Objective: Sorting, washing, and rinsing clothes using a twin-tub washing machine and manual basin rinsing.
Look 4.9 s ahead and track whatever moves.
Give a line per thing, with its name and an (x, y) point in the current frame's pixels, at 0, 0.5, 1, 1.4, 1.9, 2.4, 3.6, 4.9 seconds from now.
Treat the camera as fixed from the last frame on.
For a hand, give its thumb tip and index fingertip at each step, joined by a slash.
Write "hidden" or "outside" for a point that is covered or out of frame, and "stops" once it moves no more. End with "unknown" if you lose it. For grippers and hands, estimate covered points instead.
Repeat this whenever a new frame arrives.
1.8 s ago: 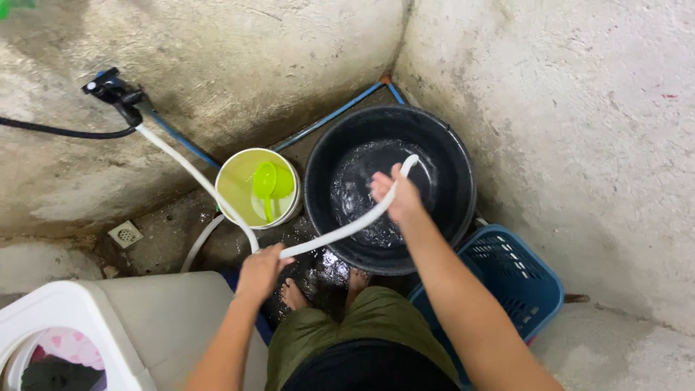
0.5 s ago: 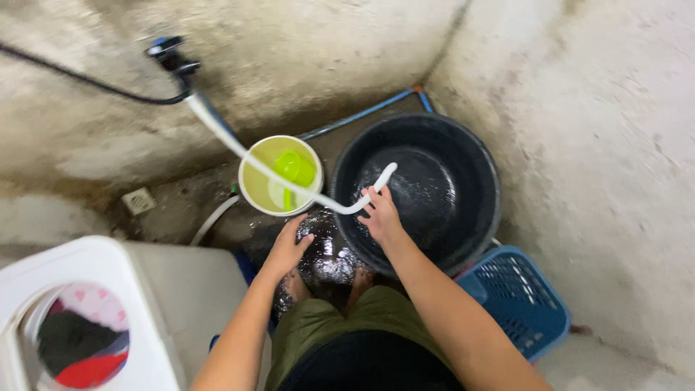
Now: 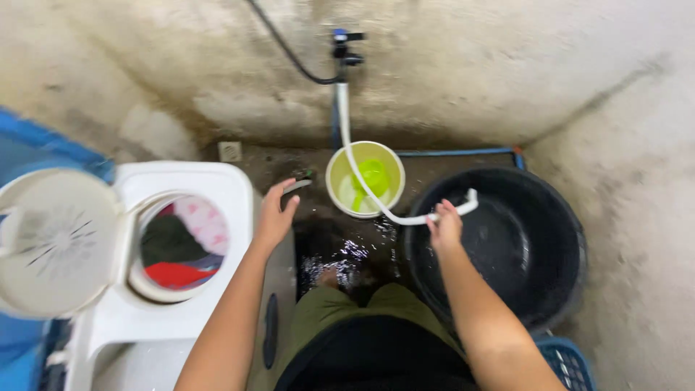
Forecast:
white water hose: (375, 199) (386, 202) (368, 214) (380, 209) (382, 213) (362, 152) (366, 190) (355, 205)
pink heart-print garment: (203, 222) (218, 215) (221, 228) (152, 231) (390, 146) (499, 200) (462, 249) (462, 249)
left hand: (297, 198)/(292, 179) (242, 234)/(216, 212) (204, 226)/(198, 219) (166, 190)/(148, 170) (359, 103)/(355, 89) (565, 153)/(578, 148) (261, 180)/(255, 163) (147, 232)/(150, 220)
right hand: (440, 205)/(447, 198) (447, 210)/(444, 209) (436, 219)/(437, 218) (445, 216)/(443, 218) (450, 215)/(447, 216) (441, 215)/(440, 215) (424, 197)/(424, 192) (424, 206)/(423, 199)

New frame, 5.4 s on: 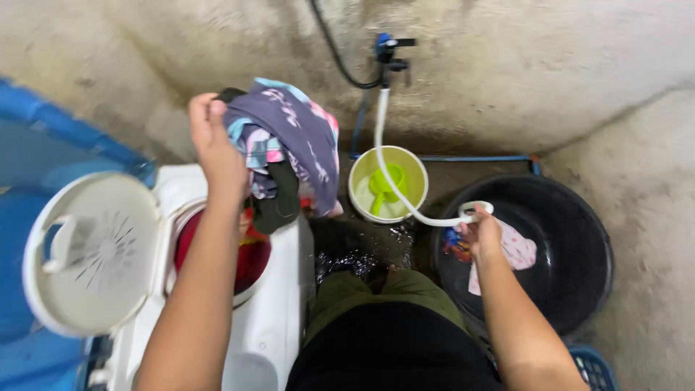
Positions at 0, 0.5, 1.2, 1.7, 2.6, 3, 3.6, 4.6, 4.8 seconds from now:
white water hose: (402, 198) (424, 208) (405, 155) (412, 154) (383, 184) (376, 185) (370, 165) (404, 172) (386, 175)
purple floral and dark green clothes: (280, 147) (536, 126) (646, 192) (598, 192) (495, 225) stops
orange-red printed garment: (284, 182) (284, 182) (284, 182) (284, 182) (284, 182) (281, 208) (453, 156) (477, 225) (477, 225)
left hand: (215, 100)/(220, 98) (492, 57)/(491, 63) outside (664, 183)/(686, 163) (291, 190)/(274, 163) (295, 213)/(283, 193) (457, 163)/(456, 135) (392, 143)/(384, 118) (280, 163)/(265, 147)
right hand: (479, 208)/(477, 202) (490, 219)/(485, 209) (506, 227)/(500, 219) (505, 222)/(503, 212) (440, 198)/(441, 188) (435, 195)/(437, 184) (457, 213)/(457, 205) (454, 190)/(454, 178) (442, 190)/(442, 177)

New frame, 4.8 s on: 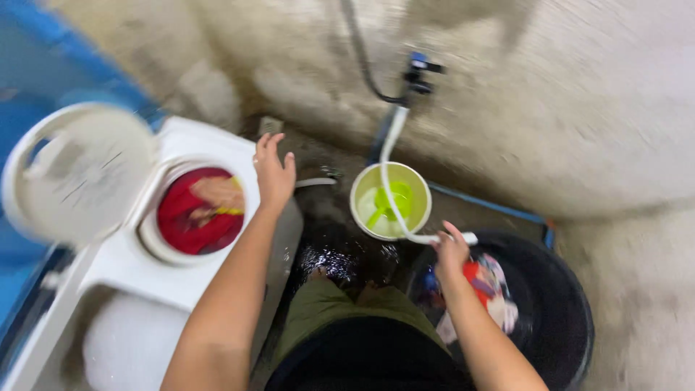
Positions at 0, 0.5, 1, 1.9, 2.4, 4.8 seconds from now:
white water hose: (391, 201) (380, 199) (374, 199) (374, 204) (375, 204) (417, 232)
red, yellow and striped clothes: (203, 209) (197, 213) (200, 214) (221, 209) (170, 179) hidden
left hand: (290, 155)/(281, 135) (233, 209)/(225, 187) (227, 216)/(231, 197) (236, 231)/(220, 202) (179, 181)/(166, 145) unknown
right hand: (440, 232)/(444, 221) (457, 240)/(457, 227) (453, 242)/(455, 231) (450, 243)/(449, 235) (446, 255)/(450, 244) (468, 295)/(464, 286)

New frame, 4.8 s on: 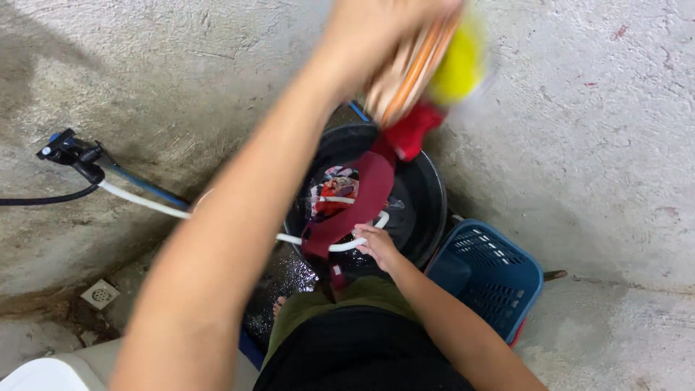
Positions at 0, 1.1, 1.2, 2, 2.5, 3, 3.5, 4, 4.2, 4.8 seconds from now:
white water hose: (285, 237) (274, 215) (275, 214) (241, 289) (250, 249) (259, 241) (253, 269) (248, 230) (254, 239) (234, 244)
right hand: (361, 231)/(355, 227) (384, 221)/(407, 198) (382, 215)/(397, 191) (403, 197)/(393, 201) (331, 221)/(325, 222) (372, 185)/(364, 187) (380, 184)/(373, 189) (349, 188)/(326, 195) (323, 197)/(310, 202) (323, 203)/(317, 208)

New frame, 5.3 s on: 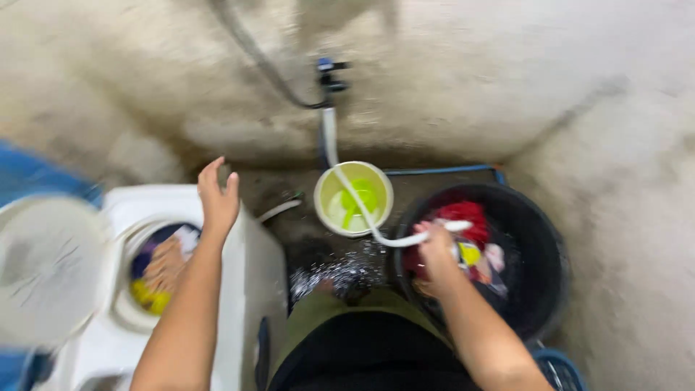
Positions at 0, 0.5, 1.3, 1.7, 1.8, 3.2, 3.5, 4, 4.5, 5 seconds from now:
white water hose: (364, 209) (357, 219) (372, 229) (373, 231) (373, 231) (364, 231) (367, 226) (369, 192) (359, 187) (361, 226)
orange striped and navy clothes: (168, 261) (172, 264) (206, 270) (226, 256) (230, 255) (261, 144) (435, 165) (554, 209) (482, 257) (482, 257)
left hand: (236, 176)/(222, 158) (203, 256)/(170, 242) (201, 278)/(191, 271) (209, 269)/(198, 247) (207, 266)/(195, 246) (225, 160)/(203, 122) (429, 167)/(444, 138) (557, 196)/(579, 174) (438, 202)/(441, 186) (336, 182)/(331, 165)
right hand: (436, 222)/(437, 219) (476, 223)/(467, 222) (502, 251)/(485, 247) (505, 247)/(493, 244) (505, 247)/(494, 245) (478, 252)/(474, 250) (462, 255)/(454, 253) (464, 260)/(453, 258) (447, 243)/(436, 241) (440, 241)/(434, 242)

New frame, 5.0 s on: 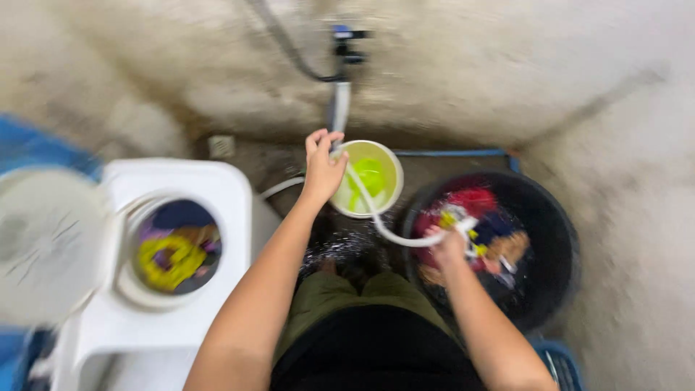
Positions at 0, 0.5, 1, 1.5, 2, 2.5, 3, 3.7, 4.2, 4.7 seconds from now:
white water hose: (370, 206) (360, 200) (363, 207) (370, 213) (369, 209) (369, 213) (371, 219) (403, 263) (394, 234) (398, 233)
yellow, gray and navy clothes: (174, 258) (149, 272) (164, 281) (164, 269) (154, 253) (179, 245) (142, 265) (443, 213) (590, 201) (591, 193)
left hand: (347, 158)/(342, 138) (207, 244)/(193, 236) (229, 296)/(219, 277) (212, 281)/(208, 272) (181, 232)/(171, 216) (187, 225)/(154, 240) (155, 254)/(130, 258) (416, 189)/(405, 150) (584, 174)/(571, 152) (572, 179)/(583, 167)
right hand: (455, 225)/(449, 225) (470, 220)/(463, 219) (482, 230)/(471, 231) (496, 240)/(479, 239) (505, 238)/(490, 236) (506, 252)/(494, 249) (499, 260)/(486, 257) (482, 271)/(471, 269) (482, 275)/(469, 269) (481, 263)/(469, 259)

